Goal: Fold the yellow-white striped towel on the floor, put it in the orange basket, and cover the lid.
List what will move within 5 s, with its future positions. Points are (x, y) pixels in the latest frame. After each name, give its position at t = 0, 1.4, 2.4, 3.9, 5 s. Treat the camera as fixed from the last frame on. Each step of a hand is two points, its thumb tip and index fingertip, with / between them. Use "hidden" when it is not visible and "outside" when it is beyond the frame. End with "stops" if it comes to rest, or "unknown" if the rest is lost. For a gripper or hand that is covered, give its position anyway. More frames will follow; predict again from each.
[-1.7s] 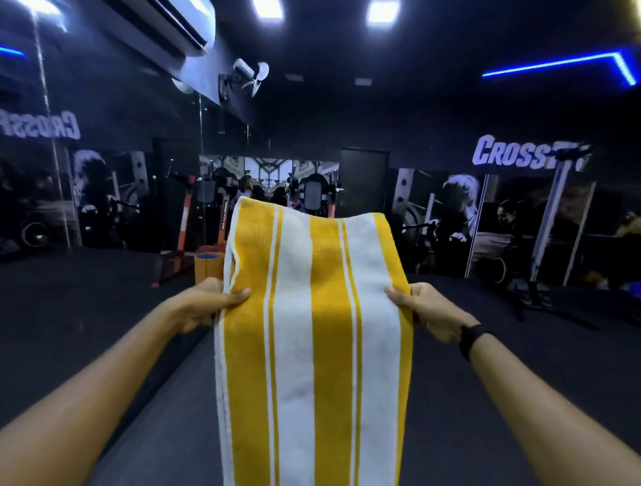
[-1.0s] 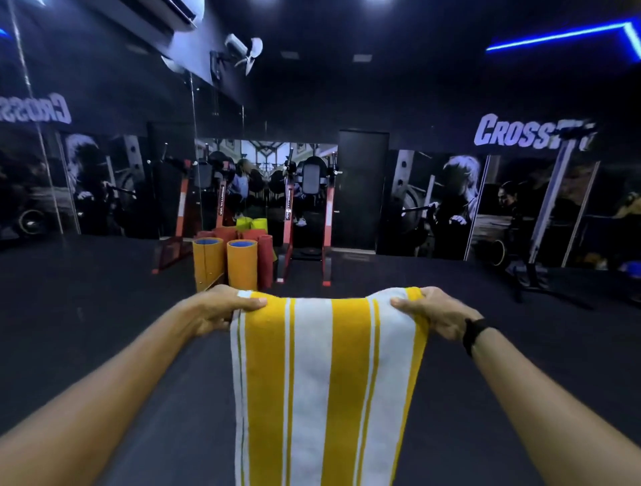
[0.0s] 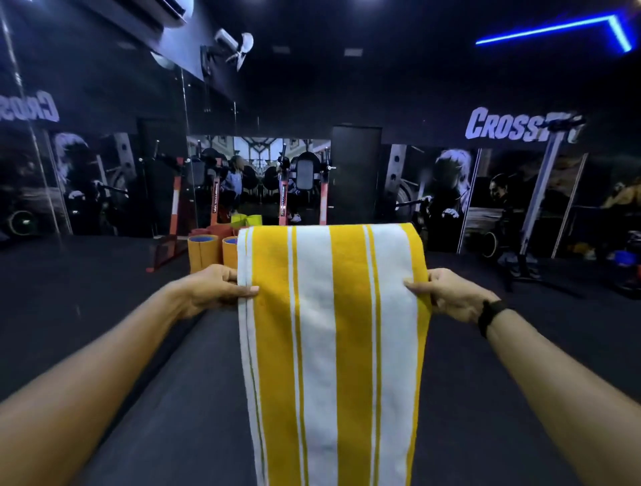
yellow-white striped towel: (333, 353) (328, 317) (325, 369) (317, 357) (326, 349)
left hand: (261, 291)/(258, 293) (264, 224)/(247, 218) (264, 275)/(253, 277) (261, 316)/(235, 277) (291, 301)/(286, 304)
right hand: (401, 283)/(397, 287) (408, 221)/(414, 219) (401, 289)/(411, 282) (380, 318)/(386, 288) (339, 268)/(357, 269)

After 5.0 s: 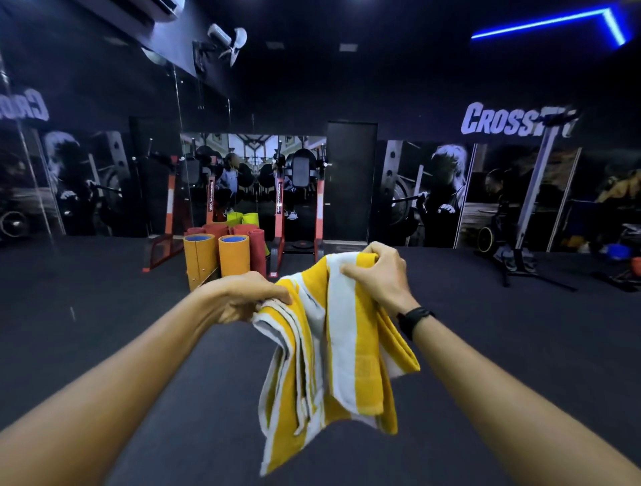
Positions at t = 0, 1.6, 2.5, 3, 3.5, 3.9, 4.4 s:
yellow-white striped towel: (329, 351) (293, 298) (308, 375) (328, 476) outside outside outside
left hand: (292, 303)/(287, 306) (232, 272)/(239, 264) (234, 346)/(227, 345) (232, 445)/(226, 443) outside outside outside
right hand: (341, 268)/(359, 268) (356, 292)/(347, 291) (309, 343)/(327, 319) (318, 453)/(325, 435) outside outside outside

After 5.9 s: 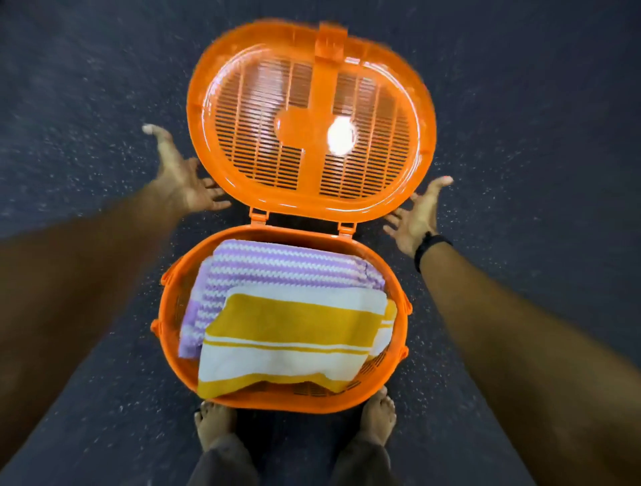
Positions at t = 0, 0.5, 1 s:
orange basket lid: (311, 124) (296, 304) (279, 323)
right hand: (450, 176)/(407, 193) (420, 247)/(397, 265) (268, 420)/(316, 323)

